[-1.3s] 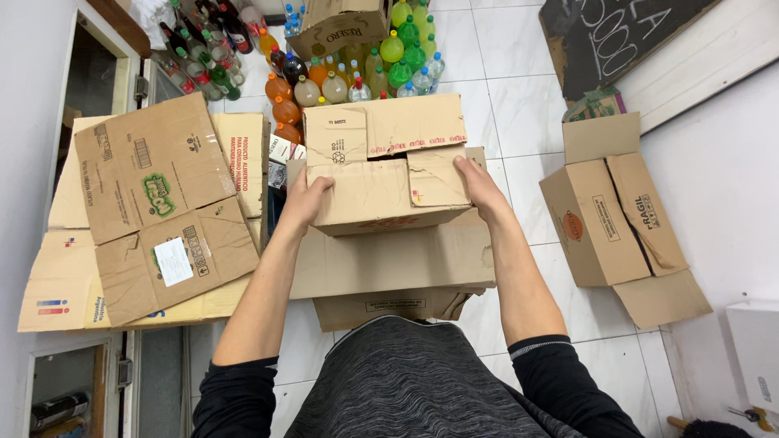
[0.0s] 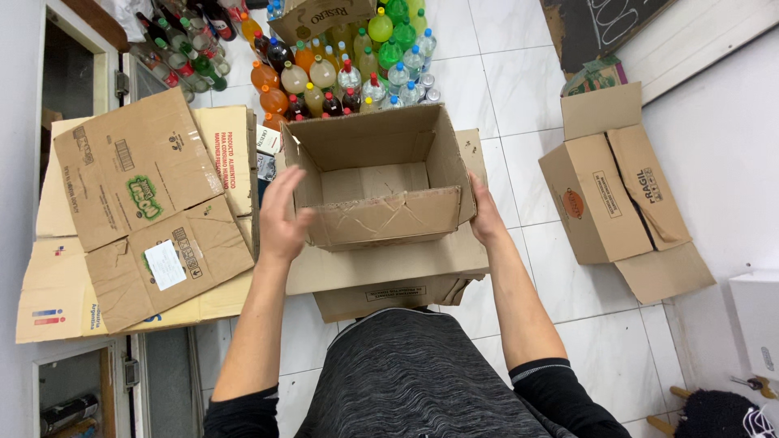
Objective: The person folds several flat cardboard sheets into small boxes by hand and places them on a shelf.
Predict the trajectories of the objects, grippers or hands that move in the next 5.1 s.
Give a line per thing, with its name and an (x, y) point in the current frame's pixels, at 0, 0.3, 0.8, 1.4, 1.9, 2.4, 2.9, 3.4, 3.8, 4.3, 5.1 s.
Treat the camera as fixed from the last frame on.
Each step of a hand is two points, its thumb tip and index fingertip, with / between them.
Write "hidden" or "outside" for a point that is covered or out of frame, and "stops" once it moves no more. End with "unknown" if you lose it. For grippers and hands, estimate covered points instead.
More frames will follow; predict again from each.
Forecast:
small brown cardboard box: (377, 180) (379, 183) (377, 185) (365, 196) (369, 197) (371, 198) (376, 204) (368, 203) (375, 201) (380, 210) (280, 423)
left hand: (309, 213)/(305, 170) (370, 207)/(354, 146) (354, 195)/(343, 144) (287, 207)/(268, 173) (293, 231)/(302, 197) (324, 203)/(321, 183) (341, 208)/(355, 180) (324, 203)/(296, 186) (329, 215)/(309, 209) (334, 243)/(315, 239) outside
right hand: (478, 173)/(461, 164) (464, 193)/(462, 162) (418, 200)/(412, 177) (395, 154)/(386, 124) (354, 242)/(349, 197) (363, 253)/(364, 234) (356, 253)/(348, 217) (403, 199)/(412, 168) (424, 192)/(431, 189) (433, 181)/(432, 183) (310, 359)/(297, 344)

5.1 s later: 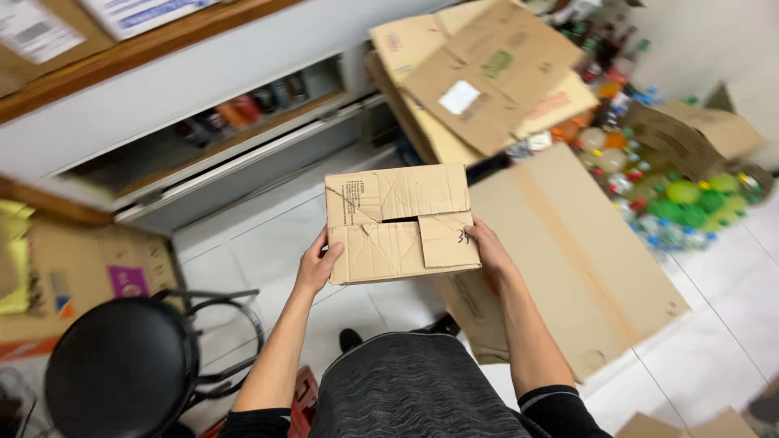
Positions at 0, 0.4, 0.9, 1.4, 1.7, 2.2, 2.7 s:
small brown cardboard box: (400, 224) (292, 218) (246, 180) (252, 193) (267, 203) (286, 213) (289, 213)
left hand: (346, 242)/(330, 221) (241, 253)/(227, 245) (233, 225)/(191, 221) (251, 230)/(215, 221) (266, 234)/(237, 227) (282, 245)/(261, 235) (283, 247)/(265, 235)
right hand: (460, 227)/(454, 215) (350, 220)/(360, 197) (287, 197)/(304, 161) (283, 204)/(299, 180) (297, 212)/(309, 191) (311, 221)/(322, 202) (318, 223)/(327, 205)

